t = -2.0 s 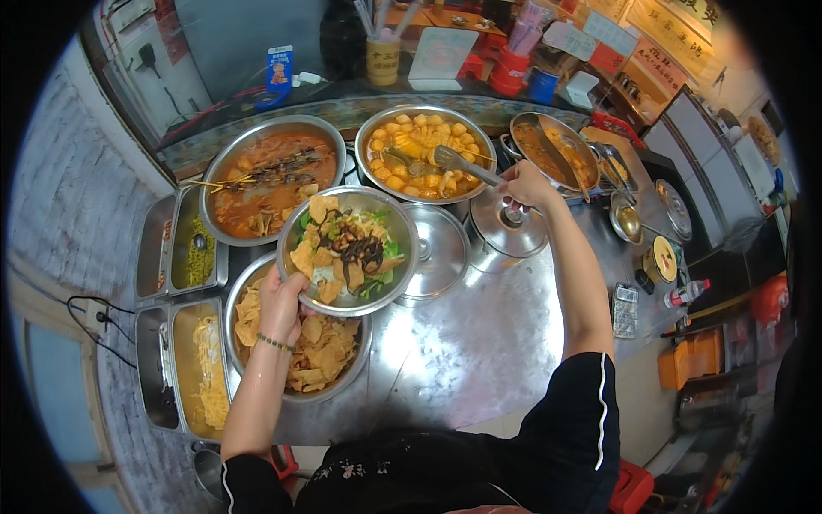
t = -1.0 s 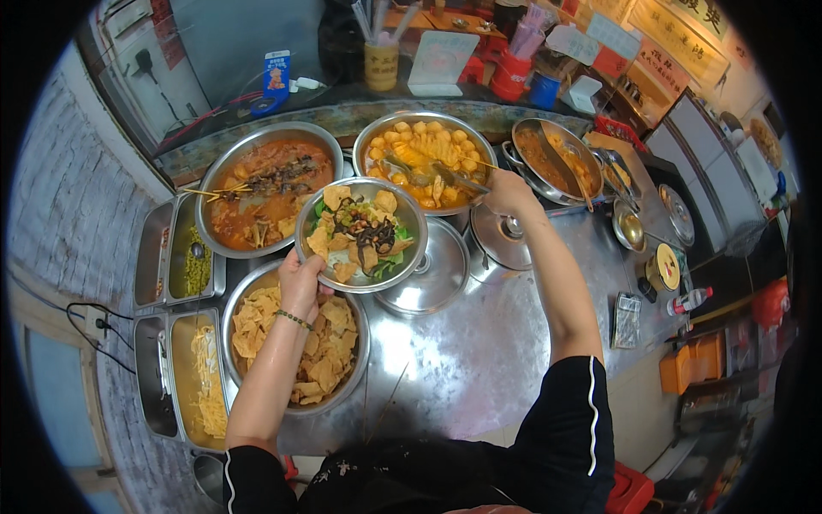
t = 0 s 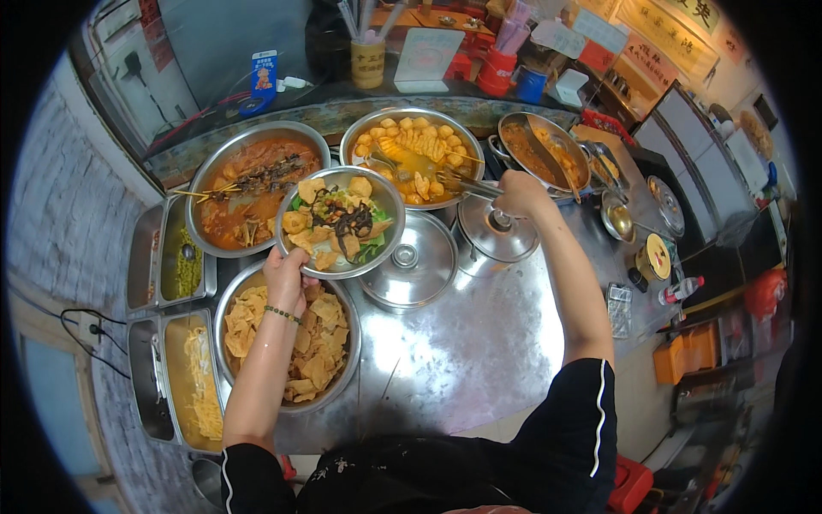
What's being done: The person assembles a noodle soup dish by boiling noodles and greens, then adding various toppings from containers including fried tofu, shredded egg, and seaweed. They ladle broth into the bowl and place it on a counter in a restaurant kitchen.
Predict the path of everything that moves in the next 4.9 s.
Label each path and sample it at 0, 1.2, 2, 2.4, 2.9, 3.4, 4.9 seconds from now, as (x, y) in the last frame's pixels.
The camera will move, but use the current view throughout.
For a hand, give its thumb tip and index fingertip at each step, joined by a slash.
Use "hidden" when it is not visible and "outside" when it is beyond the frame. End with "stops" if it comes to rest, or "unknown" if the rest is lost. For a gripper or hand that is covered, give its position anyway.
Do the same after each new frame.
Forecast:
steel serving bowl of noodles and toppings: (340, 222) (323, 233) (308, 248) (326, 235) (303, 288) (284, 421) (515, 513)
slotted metal tongs: (473, 186) (419, 214) (434, 192) (459, 164) (404, 202) (339, 291) (687, 210)
fried tofu puff: (361, 188) (366, 186) (345, 202) (365, 189) hidden hidden (421, 369)
fried tofu puff: (295, 221) (301, 222) (280, 238) (300, 222) (289, 243) (237, 338) (367, 381)
fried tofu puff: hidden (347, 217) (331, 233) (352, 214) (348, 244) (287, 333) (407, 412)
left hand: (303, 251)/(303, 243) (312, 253)/(312, 241) (289, 270)/(288, 257) (312, 252)/(311, 241) (301, 279)/(299, 262) (252, 372)/(248, 356) (375, 444)/(366, 425)
right hand: (499, 201)/(505, 192) (468, 231)/(467, 215) (467, 202)/(471, 199) (486, 189)/(486, 186) (454, 233)/(453, 215) (407, 321)/(399, 297) (683, 210)/(677, 220)

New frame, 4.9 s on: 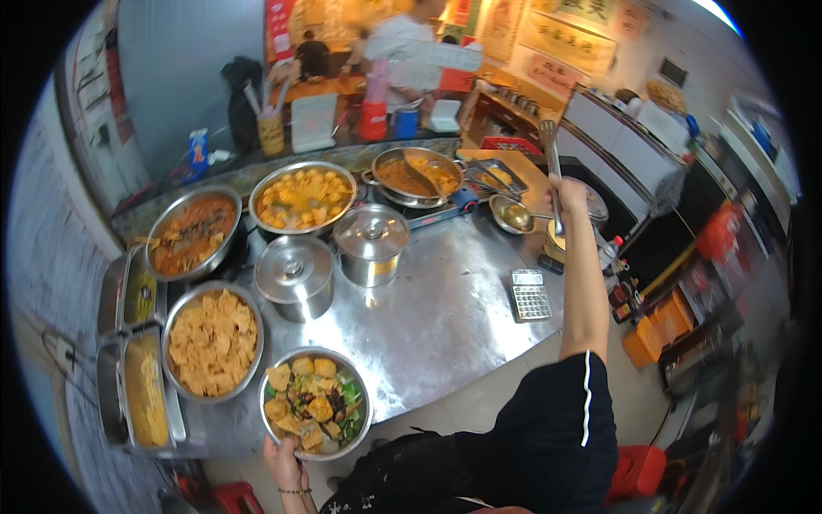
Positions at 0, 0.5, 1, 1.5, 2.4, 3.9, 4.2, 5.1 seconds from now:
steel serving bowl of noodles and toppings: (316, 403) (317, 418) (309, 423) (325, 365) stops
slotted metal tongs: (555, 173) (385, 286) (330, 333) (342, 337) outside outside outside (240, 460)
fried tofu puff: (325, 368) (300, 382) (291, 390) hidden hidden hidden hidden hidden
fried tofu puff: (279, 378) (301, 409) (296, 415) hidden hidden hidden hidden hidden
fried tofu puff: (320, 409) (346, 400) (338, 404) hidden hidden hidden hidden hidden
left hand: (293, 439)/(284, 421) (321, 434)/(312, 421) (314, 436)/(304, 425) (332, 384)/(321, 381) unknown
right hand: (550, 176)/(548, 187) (409, 299)/(403, 298) (360, 341)/(347, 332) (369, 346)/(356, 336) outside outside outside (255, 479)/(251, 462)

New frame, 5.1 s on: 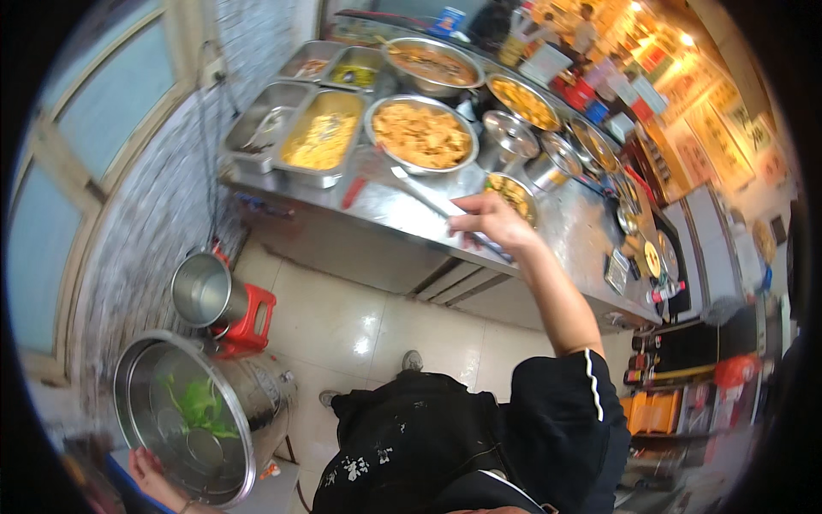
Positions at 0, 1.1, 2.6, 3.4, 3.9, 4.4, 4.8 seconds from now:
steel serving bowl of noodles and toppings: (509, 202) (512, 204) (663, 340) (676, 338) (668, 284) (653, 249) (638, 233)
red sausage: (353, 193) hidden (657, 332) (672, 332) (663, 283) (650, 251) (635, 237)
fried tofu puff: hidden hidden (658, 345) (671, 336) (663, 275) (646, 236) (629, 223)
fried tofu puff: hidden hidden (646, 355) (662, 348) (658, 289) (645, 248) (630, 233)
left hand: (136, 455)/(133, 450) (478, 231)/(470, 224) (638, 335)/(638, 331) (657, 335)/(655, 329) (652, 287)/(650, 281) (640, 254)/(637, 250) (627, 241)/(622, 235)
right hand: (447, 224)/(439, 215) (450, 171)/(453, 165) (593, 428)/(589, 429) (615, 424)/(612, 426) (628, 414)/(626, 415) (638, 399)/(636, 401) (664, 325)/(662, 326)

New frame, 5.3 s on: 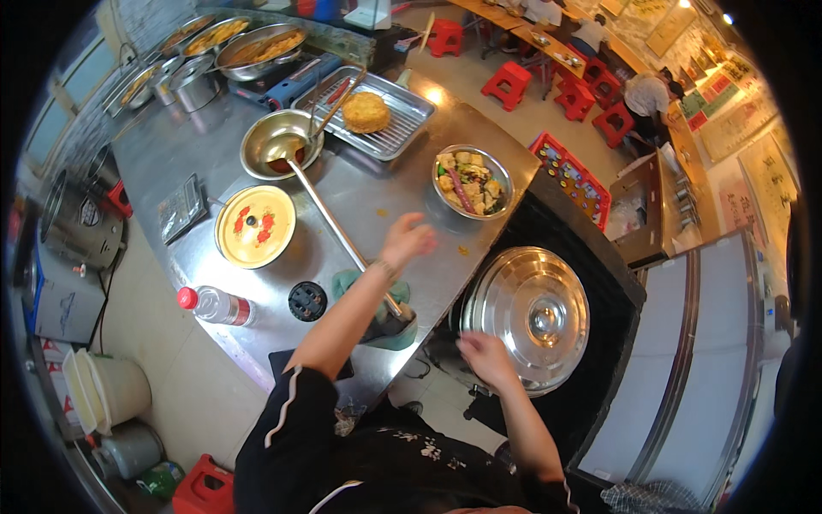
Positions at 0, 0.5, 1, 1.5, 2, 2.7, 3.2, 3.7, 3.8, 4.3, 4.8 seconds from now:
long steel ladle: (330, 218) (326, 202) (353, 209) (568, 332) (608, 356) (620, 361) (620, 372) (622, 364) (628, 370) (646, 395) (637, 402)
large steel stockpot lid: (530, 319) (530, 319) (530, 319) (530, 319) (522, 315) (533, 318) (542, 323) (519, 311) (521, 310) (568, 320) (605, 307)
left hand: (429, 227)/(421, 216) (305, 353)/(307, 344) (347, 328)/(350, 321) (474, 323)/(472, 316) (514, 321)/(518, 302) (525, 320)/(523, 303) (531, 326)/(531, 305) (504, 310)/(510, 295) (506, 312)/(511, 292) (555, 315)/(559, 296) (606, 306)/(605, 290)
right hand: (459, 344)/(461, 338) (369, 263)/(371, 257) (408, 299)/(413, 305) (538, 402)/(539, 411) (561, 413)/(564, 421) (561, 411)/(562, 420) (559, 415)/(558, 424) (561, 416)/(562, 423) (566, 421)/(566, 430) (579, 439)/(578, 448) (572, 459)/(573, 468)

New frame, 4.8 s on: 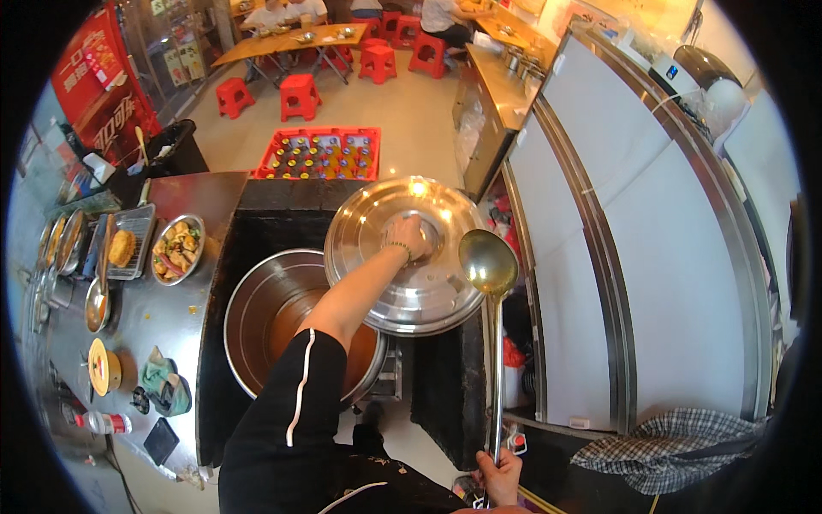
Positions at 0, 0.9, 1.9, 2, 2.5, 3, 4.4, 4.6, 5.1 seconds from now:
long steel ladle: (497, 360) (353, 351) (338, 377) (340, 376) (341, 378) (344, 357) (308, 364) (273, 340) (202, 290)
large steel stockpot lid: (408, 253) (417, 238) stops
left hand: (426, 247)/(415, 230) (221, 368)/(213, 362) (202, 370)/(198, 373) (203, 370)/(200, 374) (202, 370)/(199, 374) (200, 372)/(197, 377) (206, 372)/(203, 376) stops
right hand: (478, 454)/(485, 465) (393, 435)/(394, 430) (342, 406)/(351, 418) (345, 404)/(350, 415) (345, 408)/(349, 416) (352, 381)/(356, 389) (346, 410)/(341, 405) (317, 397)/(313, 389) (219, 319)/(226, 317)

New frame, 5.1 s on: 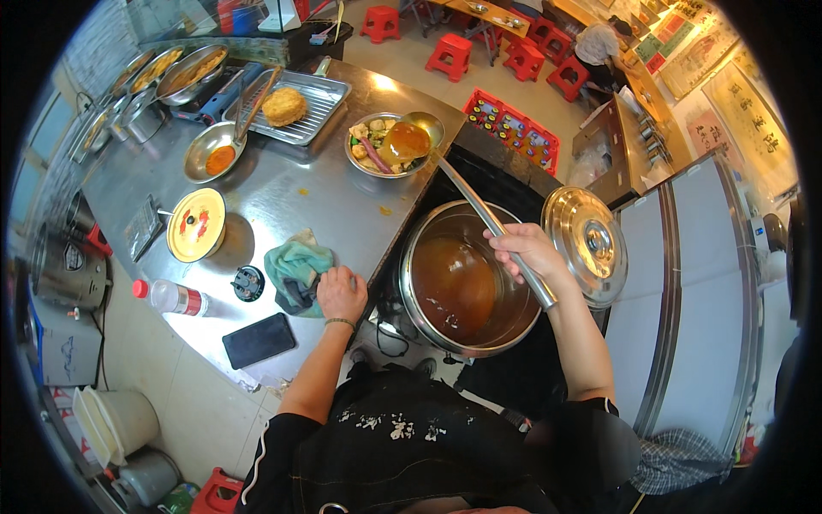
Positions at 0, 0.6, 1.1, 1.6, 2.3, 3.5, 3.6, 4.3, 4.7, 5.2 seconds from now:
long steel ladle: (478, 206) (526, 275) (482, 305) (466, 305) (520, 304) (473, 178) (472, 176) (464, 189) (363, 167) (256, 205)
left hand: (355, 275)/(349, 278) (349, 277)/(343, 280) (345, 273)/(340, 279) (344, 274)/(338, 278) (349, 272)/(343, 277) (357, 277)/(352, 280) (357, 276)/(352, 280) (360, 278)/(355, 276) (355, 280)/(348, 274) (322, 283)/(314, 277)
right hand: (494, 240)/(489, 240) (552, 342)/(548, 339) (484, 332)/(488, 335) (477, 324)/(470, 325) (550, 352)/(537, 347) (494, 238)/(488, 228) (496, 239)/(489, 226) (495, 258)/(495, 237) (427, 248)/(415, 216) (291, 248)/(291, 227)

